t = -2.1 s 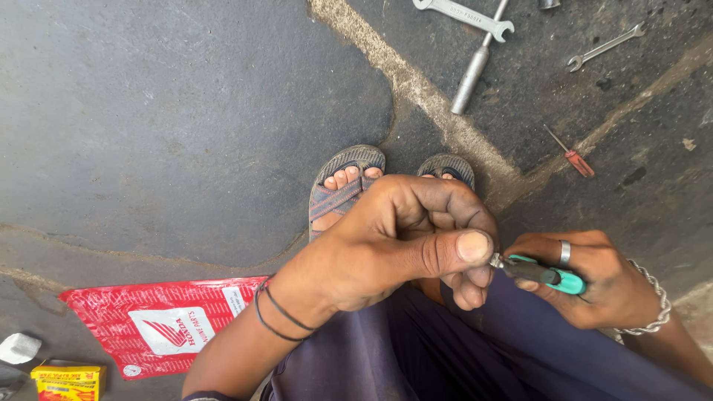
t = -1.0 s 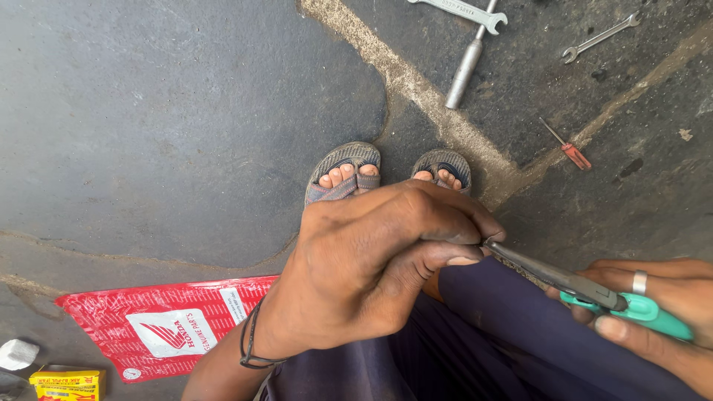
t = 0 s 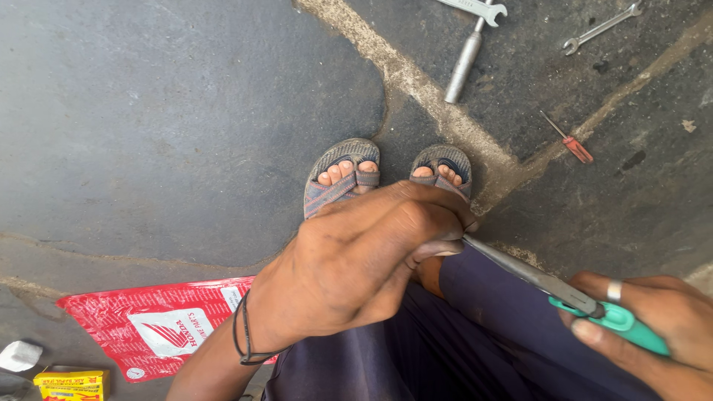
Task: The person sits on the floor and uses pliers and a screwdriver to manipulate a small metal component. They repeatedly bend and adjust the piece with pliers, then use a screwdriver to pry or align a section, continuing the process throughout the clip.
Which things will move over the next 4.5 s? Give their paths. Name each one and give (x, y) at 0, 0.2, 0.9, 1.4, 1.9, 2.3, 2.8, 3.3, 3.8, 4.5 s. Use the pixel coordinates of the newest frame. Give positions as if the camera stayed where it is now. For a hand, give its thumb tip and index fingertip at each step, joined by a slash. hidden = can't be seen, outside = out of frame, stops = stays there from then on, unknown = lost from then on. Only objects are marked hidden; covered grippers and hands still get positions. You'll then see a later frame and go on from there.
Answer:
green-handled needle-nose pliers: (579, 301) (570, 301) (563, 297) (559, 308) (559, 306) (461, 201) (431, 218) stops
small red-handled screwdriver: (567, 139) (567, 139) (567, 139) (567, 139) (567, 139) (567, 139) (569, 141) (561, 205) (507, 200) (498, 198)
small metal clip: (463, 236) (465, 238) (473, 244) (473, 269) (476, 273) (431, 165) (444, 158) (451, 152) (454, 158) (451, 162)
left hand: (429, 240)/(448, 229) (443, 233)/(446, 223) (437, 233)/(433, 240) (442, 263)/(440, 261) (443, 265)/(440, 260) (416, 159)/(417, 150) (426, 153)/(448, 157) (437, 153)/(456, 154) (441, 157)/(454, 164) (442, 164)/(448, 169)
right hand: (571, 328)/(561, 315) (558, 324)/(547, 307) (564, 321)/(554, 312) (564, 324)/(552, 309) (557, 319)/(549, 307) (427, 219)/(449, 175) (560, 146)/(574, 132) (567, 219)/(569, 177) (529, 228)/(520, 194) (533, 230)/(506, 197)

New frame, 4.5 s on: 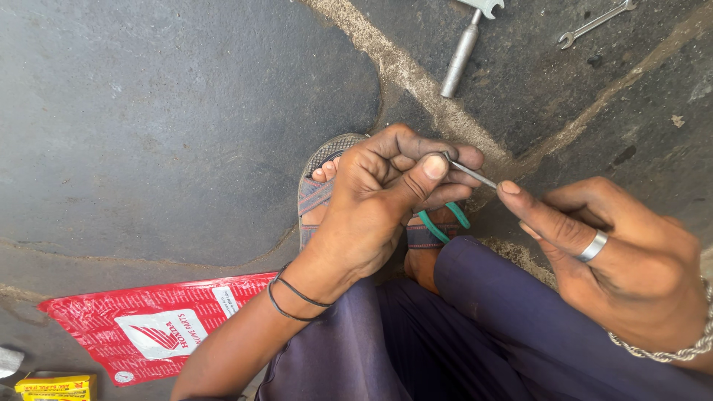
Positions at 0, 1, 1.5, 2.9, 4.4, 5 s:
small red-handled screwdriver: (501, 189) (499, 186) (498, 181) (509, 206) (514, 197) (507, 191)
small metal clip: (447, 157) (442, 173) (441, 162) (449, 184) (456, 172) (453, 165)
left hand: (438, 159)/(444, 165) (425, 168)/(433, 174) (429, 159)/(433, 167) (431, 170)/(454, 182) (437, 169)/(458, 170) (433, 165)/(455, 166)
right hand: (529, 225)/(502, 193) (544, 224)/(500, 198) (554, 220)/(502, 193) (552, 243)/(517, 214) (556, 249)/(522, 210) (543, 237)/(512, 198)

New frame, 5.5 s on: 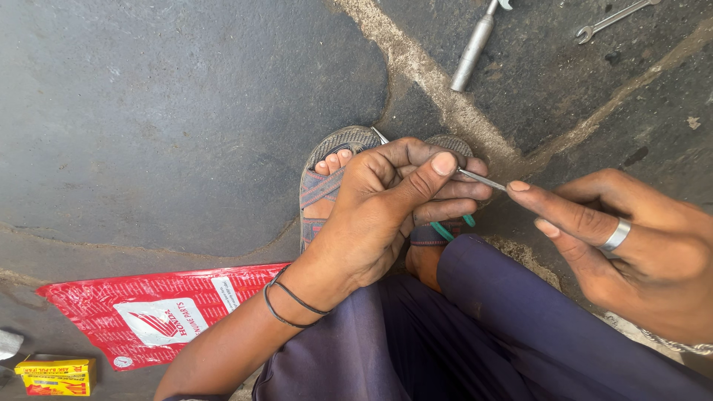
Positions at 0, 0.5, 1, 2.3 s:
small red-handled screwdriver: (511, 190) (505, 189) (482, 134) (494, 124)
small metal clip: (458, 166) (453, 165) (410, 132) (447, 154)
left hand: (440, 159)/(459, 165) (439, 160)/(451, 167) (398, 127)/(409, 125) (438, 162)/(440, 152)
right hand: (545, 238)/(513, 199) (542, 231)/(510, 189) (484, 143)/(487, 126) (449, 153)/(465, 138)

